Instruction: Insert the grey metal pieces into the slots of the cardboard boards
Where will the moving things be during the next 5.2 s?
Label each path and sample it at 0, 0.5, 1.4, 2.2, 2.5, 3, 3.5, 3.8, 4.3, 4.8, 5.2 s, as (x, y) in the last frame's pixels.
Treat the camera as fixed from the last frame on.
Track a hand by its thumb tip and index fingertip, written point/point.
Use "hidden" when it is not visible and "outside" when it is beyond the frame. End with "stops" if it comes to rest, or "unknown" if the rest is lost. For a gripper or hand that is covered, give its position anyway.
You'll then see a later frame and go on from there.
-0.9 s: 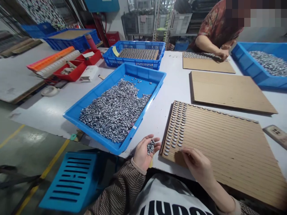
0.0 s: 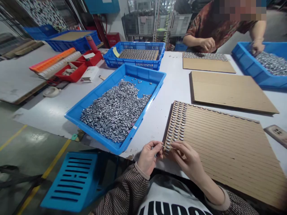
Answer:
handful of grey metal pieces: (156, 154) (154, 150) (156, 156) (148, 147) (152, 149) (154, 153) (158, 158) (158, 163) (146, 150) (154, 158) (154, 160)
grey oval metal piece: (164, 147) (171, 146) hidden hidden hidden hidden hidden hidden hidden hidden hidden
grey oval metal piece: hidden hidden hidden hidden hidden hidden hidden (166, 153) (180, 155) hidden hidden
left hand: (162, 144)/(162, 145) (156, 142)/(156, 140) (161, 146)/(161, 144) (149, 140)/(150, 137) (153, 142)/(154, 141) (156, 147)/(158, 142) (160, 148)/(165, 145) (166, 154)/(165, 152) (150, 145)/(152, 142) (157, 151)/(157, 149) (161, 156)/(159, 150)
right hand: (175, 151)/(171, 146) (176, 151)/(172, 150) (177, 153)/(172, 151) (185, 157)/(181, 156) (183, 156)/(178, 154) (183, 157)/(178, 153) (167, 153)/(161, 152) (171, 156)/(167, 157) (182, 160)/(178, 158) (177, 157)/(172, 154) (173, 158)/(168, 152)

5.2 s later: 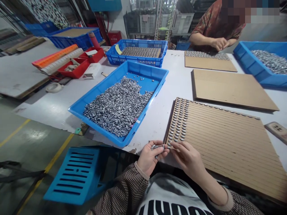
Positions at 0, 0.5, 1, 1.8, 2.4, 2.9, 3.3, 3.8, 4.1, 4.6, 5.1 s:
handful of grey metal pieces: (157, 152) (160, 155) (165, 160) (158, 152) (162, 157) (162, 154) (155, 150) (159, 157) (159, 157) (161, 157) (158, 155)
grey oval metal piece: (170, 148) (174, 150) (179, 152) (181, 148) hidden hidden hidden hidden hidden hidden hidden
left hand: (164, 148)/(161, 143) (168, 149)/(167, 146) (167, 148)/(170, 148) (160, 142)/(162, 142) (165, 146)/(168, 145) (173, 154)/(170, 154) (155, 141)/(157, 138) (163, 146)/(164, 147) (164, 148)/(165, 146) (171, 153)/(170, 157) (160, 147)/(161, 144)
right hand: (176, 150)/(171, 145) (172, 151)/(166, 151) (184, 155)/(179, 152) (183, 152)/(179, 148) (172, 153)/(167, 152) (178, 158)/(174, 158) (180, 156)/(174, 152) (178, 155)/(173, 151) (179, 155)/(172, 150) (178, 160)/(171, 157) (187, 158)/(178, 154)

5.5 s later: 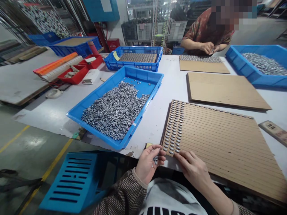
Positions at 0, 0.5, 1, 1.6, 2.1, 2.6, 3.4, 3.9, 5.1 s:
handful of grey metal pieces: (156, 159) (164, 137) (176, 114) (172, 103) (170, 99) (178, 105) (174, 103) (184, 111) (183, 117)
grey oval metal piece: hidden hidden (186, 116) (189, 105) (184, 103) hidden hidden hidden hidden
left hand: (160, 149)/(160, 148) (174, 134)/(170, 137) (188, 112)/(182, 115) (176, 95)/(175, 99) (171, 93)/(171, 95) (181, 99)/(180, 99) (175, 97)/(177, 96) (190, 103)/(190, 107) (186, 110)/(185, 111)
right hand: (183, 159)/(174, 154) (185, 147)/(179, 142) (186, 116)/(184, 118) (190, 106)/(188, 107) (188, 105)/(184, 106) (190, 101)/(186, 101) (197, 103)/(194, 103) (195, 103)/(190, 104) (196, 107)/(194, 107)

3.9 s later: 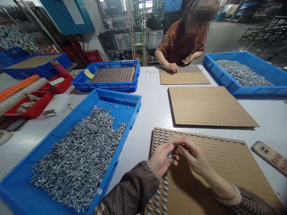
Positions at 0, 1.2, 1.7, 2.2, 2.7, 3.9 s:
handful of grey metal pieces: (170, 157) (169, 163) (165, 159) (163, 157) (162, 150) (165, 155)
left hand: (175, 145)/(176, 147) (172, 151)/(171, 152) (171, 147)/(172, 149) (171, 147)/(170, 146) (166, 144)/(167, 142) (167, 142)/(173, 144)
right hand: (180, 146)/(175, 145) (184, 142)/(182, 141) (178, 136)/(175, 136) (179, 140)/(175, 137) (185, 145)/(180, 143) (173, 152)/(167, 150)

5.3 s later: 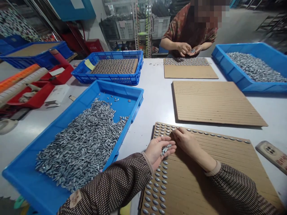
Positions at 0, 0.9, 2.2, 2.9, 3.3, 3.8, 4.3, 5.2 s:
handful of grey metal pieces: (165, 149) (153, 134) (163, 144) (167, 151) (167, 151) (163, 146) (163, 146) (159, 139)
grey oval metal piece: hidden hidden (174, 143) (184, 136) (183, 134) (184, 132) hidden hidden
left hand: (170, 143)/(169, 139) (156, 129)/(159, 128) (175, 143)/(170, 143) (170, 143)/(174, 143) (172, 145)/(172, 144) (176, 144)/(172, 146) (174, 144)/(171, 143) (164, 137)/(163, 135)
right hand: (175, 134)/(174, 137) (184, 138)/(180, 138) (176, 144)/(175, 144) (187, 141)/(183, 139) (187, 137)/(183, 136) (188, 135)/(184, 133) (186, 137)/(182, 134) (175, 139)/(171, 137)

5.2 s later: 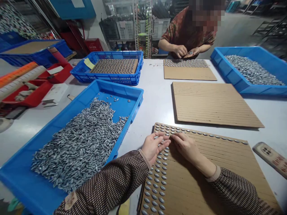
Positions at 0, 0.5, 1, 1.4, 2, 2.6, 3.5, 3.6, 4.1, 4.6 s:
handful of grey metal pieces: (158, 140) (162, 142) (160, 144) (167, 152) (162, 143) (162, 145) (163, 146) stops
grey oval metal piece: hidden hidden (171, 141) (174, 144) (177, 137) hidden hidden hidden hidden hidden
grey oval metal piece: hidden hidden hidden hidden hidden (172, 146) (182, 137) stops
left hand: (163, 137)/(163, 135) (163, 134)/(166, 134) (172, 142)/(168, 144) (174, 144)/(172, 146) (171, 145)/(170, 141) (174, 144)/(168, 146) (174, 149)/(170, 145) (172, 147)/(170, 145) (167, 139)/(170, 139) (174, 146)/(172, 147)
right hand: (175, 139)/(170, 137) (172, 143)/(166, 138) (175, 145)/(171, 144) (180, 149)/(174, 147) (182, 141)/(177, 139) (176, 153)/(169, 148) (187, 141)/(182, 140) (187, 141)/(182, 140) (174, 152)/(168, 147) (178, 152)/(175, 151)

